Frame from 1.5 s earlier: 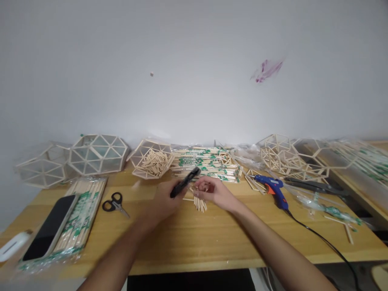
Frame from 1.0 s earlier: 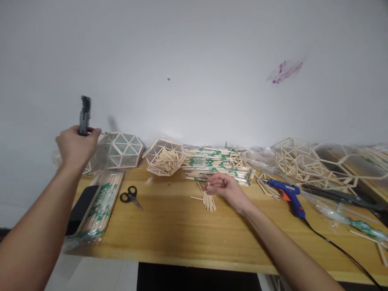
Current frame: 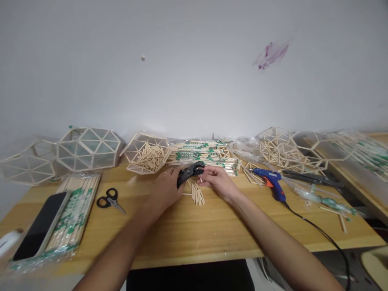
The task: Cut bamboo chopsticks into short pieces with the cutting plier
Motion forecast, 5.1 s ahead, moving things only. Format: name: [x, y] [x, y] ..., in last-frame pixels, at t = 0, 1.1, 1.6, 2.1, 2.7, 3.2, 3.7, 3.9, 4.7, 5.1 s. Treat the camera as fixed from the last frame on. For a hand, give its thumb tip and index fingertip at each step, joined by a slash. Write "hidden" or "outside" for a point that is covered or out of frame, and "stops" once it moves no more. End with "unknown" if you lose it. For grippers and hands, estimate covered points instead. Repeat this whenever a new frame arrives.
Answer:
black cutting plier: [190, 172] [190, 174] [178, 168] [177, 163] [175, 161] [180, 164] stops
short bamboo piece: [201, 178] [202, 178] [197, 176] [193, 182] hidden hidden hidden hidden hidden hidden
left hand: [183, 180]/[184, 170] [182, 183]/[182, 176] [183, 173]/[179, 178] [182, 170]/[179, 174] [182, 169]/[180, 171] [184, 173]/[182, 171] stops
right hand: [198, 175]/[199, 173] [198, 176]/[199, 177] [195, 178]/[195, 175] [191, 184]/[200, 190] [199, 180]/[194, 182] [198, 180]/[197, 181] [199, 181]/[195, 180] [201, 183]/[196, 180] [201, 183]/[195, 180] [205, 188]/[194, 181]

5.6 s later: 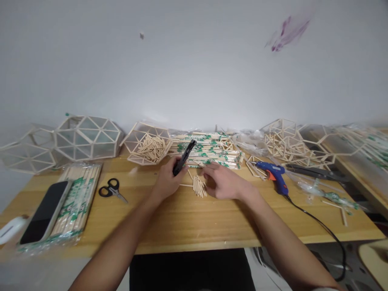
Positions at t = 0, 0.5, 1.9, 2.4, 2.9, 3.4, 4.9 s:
right hand: [209, 187]/[201, 179] [209, 196]/[199, 180] [205, 197]/[198, 181] [206, 191]/[196, 178] [199, 197]/[194, 177] [201, 194]/[193, 177] [201, 169]/[201, 171]

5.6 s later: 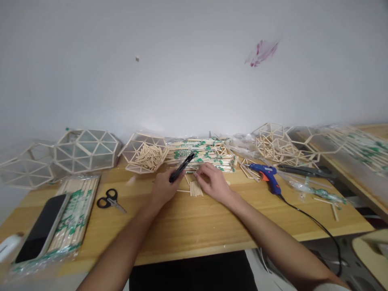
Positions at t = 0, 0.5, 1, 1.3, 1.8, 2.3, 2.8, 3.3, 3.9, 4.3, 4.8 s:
black cutting plier: [181, 167] [180, 166] [186, 169] [187, 169] [188, 168] [189, 168] [192, 171] [191, 174] [194, 176] [194, 177] [186, 171]
short bamboo piece: [184, 191] [184, 191] [184, 191] [184, 191] [178, 202] [197, 180] [202, 184] hidden hidden hidden hidden
left hand: [184, 172]/[182, 173] [183, 171]/[180, 176] [184, 175]/[182, 173] [184, 176]/[182, 174] [185, 176]/[182, 175] [184, 178]/[183, 174] [185, 181]/[185, 176] [184, 183]/[187, 179] [183, 186]/[186, 182] [186, 186]/[189, 183] [185, 178]/[184, 176]
right hand: [196, 174]/[198, 179] [198, 171]/[201, 176] [204, 177]/[194, 177] [196, 184]/[191, 185] [183, 199]/[184, 200] [204, 178]/[193, 177] [201, 178]/[200, 179] [200, 181]/[202, 183] [204, 187]/[204, 189] [204, 188]/[204, 188] [198, 181]/[199, 183]

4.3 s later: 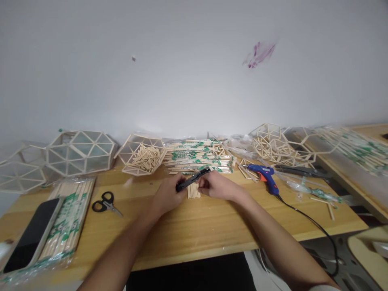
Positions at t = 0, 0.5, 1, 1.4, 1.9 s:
black cutting plier: [192, 179] [184, 172] stops
blue hot glue gun: [266, 175] [266, 175] [264, 172] [263, 170] [280, 163]
left hand: [184, 187]/[187, 185] [183, 179]/[183, 178] stops
right hand: [202, 189]/[202, 190] [197, 183]/[198, 185] [243, 167]/[248, 170] [265, 174]/[270, 173] [278, 168]/[290, 168]

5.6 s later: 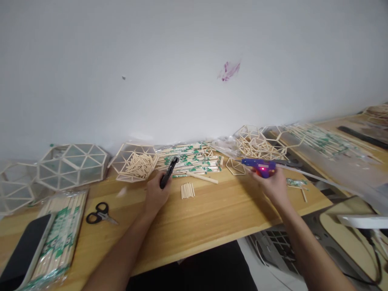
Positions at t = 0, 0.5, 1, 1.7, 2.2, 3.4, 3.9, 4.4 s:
black cutting plier: [169, 172] [171, 173] [173, 175] [170, 166] [193, 149] [191, 153] stops
blue hot glue gun: [261, 166] [281, 131] [251, 141] [214, 153] [224, 150] [123, 174] [151, 173] [102, 175]
left hand: [171, 177]/[169, 180] [171, 178]/[171, 180] [172, 180]/[172, 180] [173, 174]/[170, 168] [195, 155]/[188, 147] [131, 177]/[138, 178] [162, 176]/[160, 180] [115, 179]/[121, 172]
right hand: [247, 172]/[257, 168] [264, 141]/[275, 139] unknown

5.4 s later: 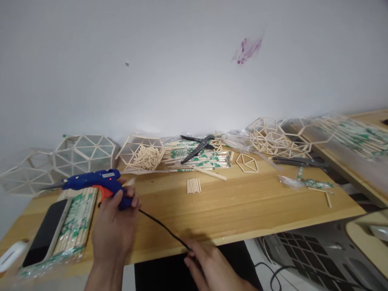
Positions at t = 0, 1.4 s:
blue hot glue gun: [100, 184] [100, 194]
left hand: [127, 187]/[127, 184] [95, 193]/[107, 189]
right hand: [189, 265]/[180, 245] [183, 278]/[186, 273]

